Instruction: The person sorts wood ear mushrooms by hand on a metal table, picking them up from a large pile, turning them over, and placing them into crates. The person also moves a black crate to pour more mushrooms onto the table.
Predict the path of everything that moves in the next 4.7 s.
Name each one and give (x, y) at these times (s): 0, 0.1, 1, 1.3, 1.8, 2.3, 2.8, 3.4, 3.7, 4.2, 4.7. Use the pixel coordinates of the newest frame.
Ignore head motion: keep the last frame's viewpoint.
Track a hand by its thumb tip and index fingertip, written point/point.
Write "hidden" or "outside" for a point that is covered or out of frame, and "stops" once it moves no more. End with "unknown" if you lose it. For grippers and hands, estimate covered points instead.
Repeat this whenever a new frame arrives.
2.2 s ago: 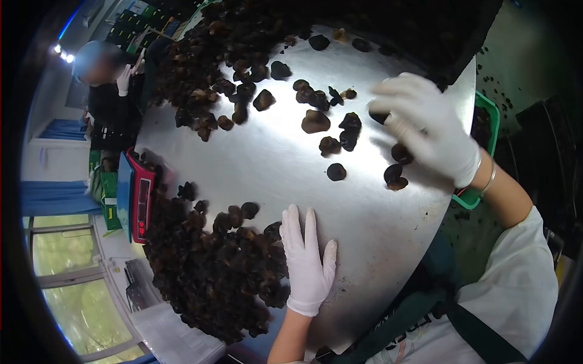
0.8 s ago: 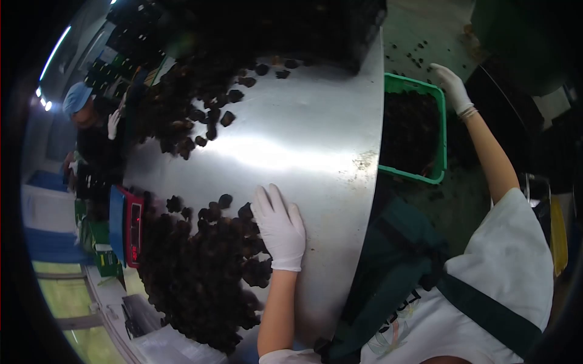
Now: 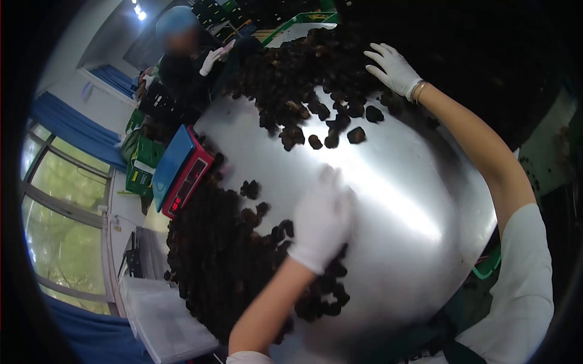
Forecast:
dark round wood ear mushroom: hidden hidden (402, 200) (402, 200) (402, 200) (402, 200) (402, 200) (418, 234) (424, 237) stops
left hand: (349, 196)/(332, 170) (298, 137)/(281, 125) (393, 188)/(392, 158) (391, 268)/(387, 232) (388, 290)/(381, 261) (391, 290)/(383, 260) (400, 267)/(398, 237) (338, 263)/(337, 240) (371, 274)/(372, 248) (406, 285)/(396, 254) unknown
right hand: (367, 71)/(365, 53) (355, 70)/(348, 53) (441, 175)/(433, 150) (449, 233)/(445, 208) (404, 146)/(409, 141) (444, 241)/(438, 229) (429, 212)/(423, 195) (416, 219)/(419, 214) (413, 183)/(412, 173) (349, 266)/(337, 246) (445, 169)/(433, 158)

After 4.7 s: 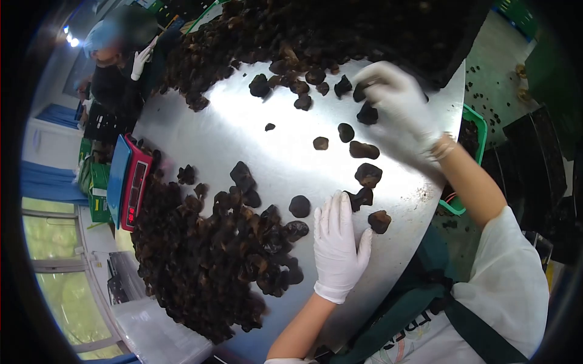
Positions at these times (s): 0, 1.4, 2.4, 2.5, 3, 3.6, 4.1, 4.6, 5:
handful of wood ear mushrooms: hidden hidden hidden (287, 59) (305, 56) (428, 124) hidden hidden hidden
right hand: (370, 93)/(353, 85) (299, 172)/(276, 145) (482, 119)/(479, 100) (458, 117)/(448, 97) (317, 40)/(309, 30) (418, 126)/(405, 101) (523, 140)/(517, 125) (505, 191)/(501, 183) (483, 156)/(486, 169)

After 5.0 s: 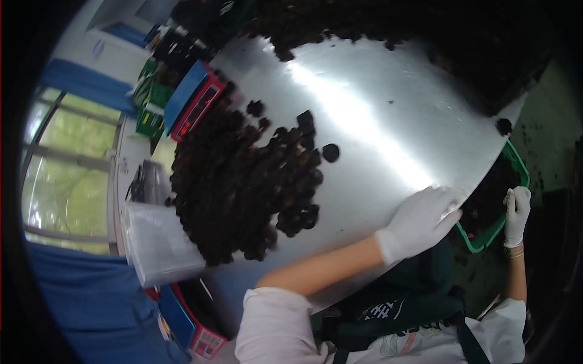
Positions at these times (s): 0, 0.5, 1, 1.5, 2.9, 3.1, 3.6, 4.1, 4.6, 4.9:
lobed black wood ear mushroom: hidden hidden hidden hidden hidden (442, 128) (442, 128) (452, 142) (408, 191) (408, 191)
left hand: (454, 215)/(453, 201) (324, 247)/(325, 227) (244, 194)/(245, 182) (240, 184)/(234, 166) (331, 34)/(334, 33) (332, 33)/(335, 31) (353, 40)/(355, 39) (354, 121)/(339, 100) (370, 169)/(366, 139) (334, 160)/(334, 139)
right hand: (510, 189)/(510, 203) (331, 147)/(326, 117) (216, 164)/(213, 144) (217, 163)/(211, 153) (389, 29)/(403, 22) (383, 48)/(386, 40) (400, 47)/(395, 26) (465, 139)/(464, 117) (421, 158)/(419, 135) (433, 136)/(423, 116)

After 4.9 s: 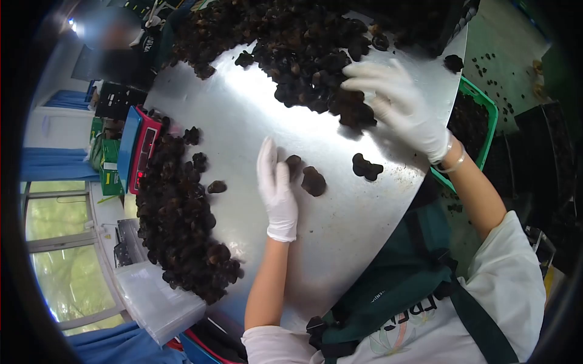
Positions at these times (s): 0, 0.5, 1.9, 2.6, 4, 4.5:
left hand: (276, 162)/(271, 141) (266, 166)/(272, 145) (318, 137)/(307, 106) (319, 158)/(322, 133) (358, 193)/(356, 164) (231, 202)/(217, 184)
right hand: (372, 99)/(353, 81) (377, 131)/(365, 115) (434, 111)/(430, 82) (353, 117)/(339, 84) (450, 64)/(443, 43) (343, 55)/(326, 37)

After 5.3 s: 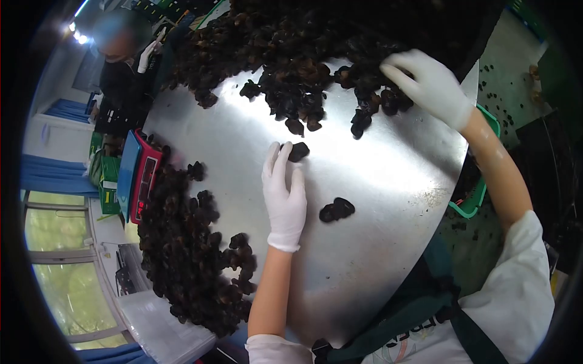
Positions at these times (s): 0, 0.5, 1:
left hand: (295, 170)/(289, 146) (311, 177)/(317, 154) (281, 160)/(278, 137)
right hand: (388, 77)/(387, 66) (339, 129)/(330, 125) (319, 126)/(302, 105)

